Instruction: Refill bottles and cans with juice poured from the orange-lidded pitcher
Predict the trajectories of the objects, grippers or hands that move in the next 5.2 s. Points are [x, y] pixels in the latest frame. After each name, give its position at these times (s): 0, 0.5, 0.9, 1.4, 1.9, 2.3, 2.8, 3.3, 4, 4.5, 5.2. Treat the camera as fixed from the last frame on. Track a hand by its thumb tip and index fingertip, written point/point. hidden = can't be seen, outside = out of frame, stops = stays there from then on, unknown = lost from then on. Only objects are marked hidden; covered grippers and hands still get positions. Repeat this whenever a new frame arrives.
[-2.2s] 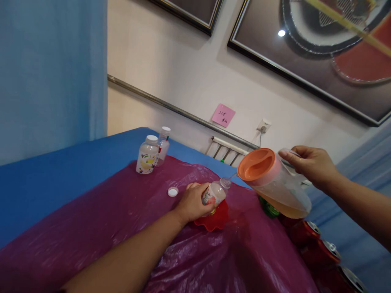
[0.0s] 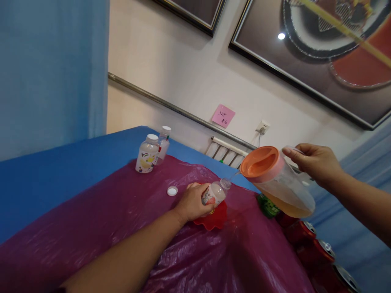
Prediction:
orange-lidded pitcher: [278, 181] [278, 181] [279, 181] [278, 182] [278, 182] [279, 182] [279, 182] [278, 184] [277, 184] [271, 188] [254, 203]
left hand: [212, 205]/[213, 193] [212, 205]/[212, 194] [212, 206]/[213, 194] [212, 205]/[213, 194] [213, 206]/[214, 195] [213, 206]/[214, 194] [213, 206]/[214, 194] [213, 206]/[214, 195] [213, 206]/[214, 195] [213, 206]/[214, 194] [215, 201]/[213, 184]
right hand: [281, 150]/[296, 163] [282, 148]/[298, 163] [281, 148]/[295, 162] [280, 150]/[294, 162] [280, 150]/[293, 162] [280, 150]/[294, 162] [281, 150]/[294, 161] [279, 151]/[295, 163] [278, 150]/[295, 164] [275, 158]/[291, 171] [285, 195]/[284, 210]

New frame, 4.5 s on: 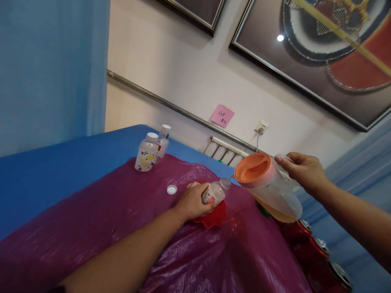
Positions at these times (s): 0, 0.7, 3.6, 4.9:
orange-lidded pitcher: [269, 187] [256, 200] [268, 201] [268, 201]
clear bottle with pink-patterned label: [213, 194] [214, 194] hidden [224, 201]
white bottle cap: [172, 190] [172, 190] [218, 191] [227, 200]
left hand: [213, 205]/[213, 193] [214, 200]/[212, 183] unknown
right hand: [273, 157]/[288, 170] [282, 194]/[281, 208] [226, 196]/[236, 183] [236, 202]/[243, 190]

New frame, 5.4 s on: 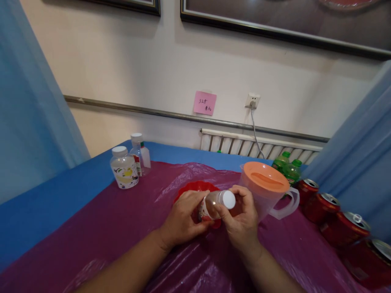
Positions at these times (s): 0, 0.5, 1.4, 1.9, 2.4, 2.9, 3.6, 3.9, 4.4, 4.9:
right hand: [217, 205]/[230, 191] [222, 206]/[227, 188] [226, 205]/[226, 185] [221, 207]/[227, 188] [224, 206]/[229, 189] [223, 206]/[228, 189] [226, 207]/[227, 190] [225, 208]/[228, 190] [219, 208]/[231, 195] [226, 207]/[228, 190]

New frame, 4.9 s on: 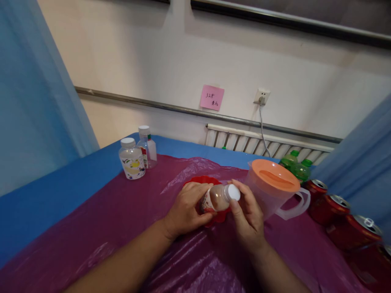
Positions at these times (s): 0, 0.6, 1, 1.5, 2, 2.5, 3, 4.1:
clear bottle with pink-patterned label: [216, 199] [215, 199] [215, 199] [215, 199] [216, 200] [215, 199] [215, 199] [267, 214]
white bottle cap: [233, 193] [232, 194] [231, 193] [231, 194] [232, 195] [231, 193] [230, 192] [322, 214]
left hand: [212, 212]/[216, 190] [212, 212]/[216, 190] [212, 212]/[216, 189] [213, 213]/[216, 190] [213, 212]/[217, 190] [213, 212]/[217, 190] [213, 212]/[216, 190] [215, 211]/[211, 176]
right hand: [232, 201]/[234, 185] [228, 202]/[235, 185] [231, 202]/[234, 185] [231, 202]/[234, 187] [229, 204]/[237, 186] [229, 205]/[236, 184] [231, 203]/[235, 186] [273, 232]/[291, 194]

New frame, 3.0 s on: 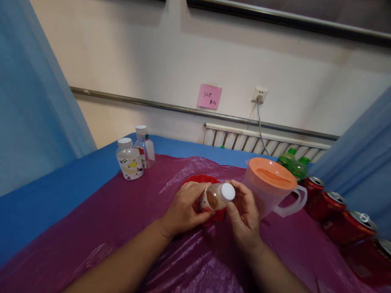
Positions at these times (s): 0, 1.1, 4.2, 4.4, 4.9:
clear bottle with pink-patterned label: [213, 198] [279, 215] [315, 194] stops
white bottle cap: [228, 191] [329, 213] [327, 177] stops
clear bottle with yellow fruit label: [129, 160] [129, 160] [181, 204] [178, 220] [197, 182]
white bottle cap: [124, 142] [124, 142] [225, 188] [224, 191] [225, 177]
left hand: [211, 211]/[214, 189] [212, 210]/[208, 175] unknown
right hand: [228, 201]/[232, 185] [268, 229]/[286, 192] [223, 197]/[223, 178] [223, 203]/[222, 181] [226, 195]/[232, 177]

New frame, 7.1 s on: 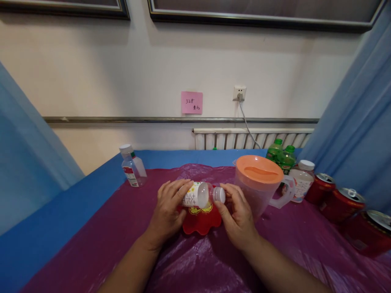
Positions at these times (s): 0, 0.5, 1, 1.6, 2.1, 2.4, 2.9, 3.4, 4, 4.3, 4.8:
clear bottle with yellow fruit label: [195, 195] [195, 194] [195, 194] [196, 197] [196, 196] [196, 196] [195, 196] [150, 177] [127, 179] [140, 178] [179, 185]
white bottle cap: [220, 195] [219, 193] [219, 193] [221, 195] [220, 195] [221, 196] [222, 197] [220, 203] [186, 205] [173, 206] [154, 207]
left hand: [180, 205]/[193, 184] [182, 204]/[192, 183] [180, 206]/[192, 184] [182, 207]/[194, 185] [183, 206]/[194, 185] [183, 206]/[194, 185] [183, 207]/[193, 185] [164, 186]/[148, 175] [147, 187]/[123, 180] [155, 188]/[135, 179] [186, 198]/[173, 180]
right hand: [219, 203]/[220, 186] [217, 204]/[220, 182] [220, 204]/[220, 183] [220, 203]/[221, 184] [220, 206]/[223, 184] [221, 206]/[222, 186] [220, 205]/[222, 187] [217, 210]/[219, 195] [154, 208]/[155, 204] [153, 209]/[150, 197] [243, 245]/[235, 238]

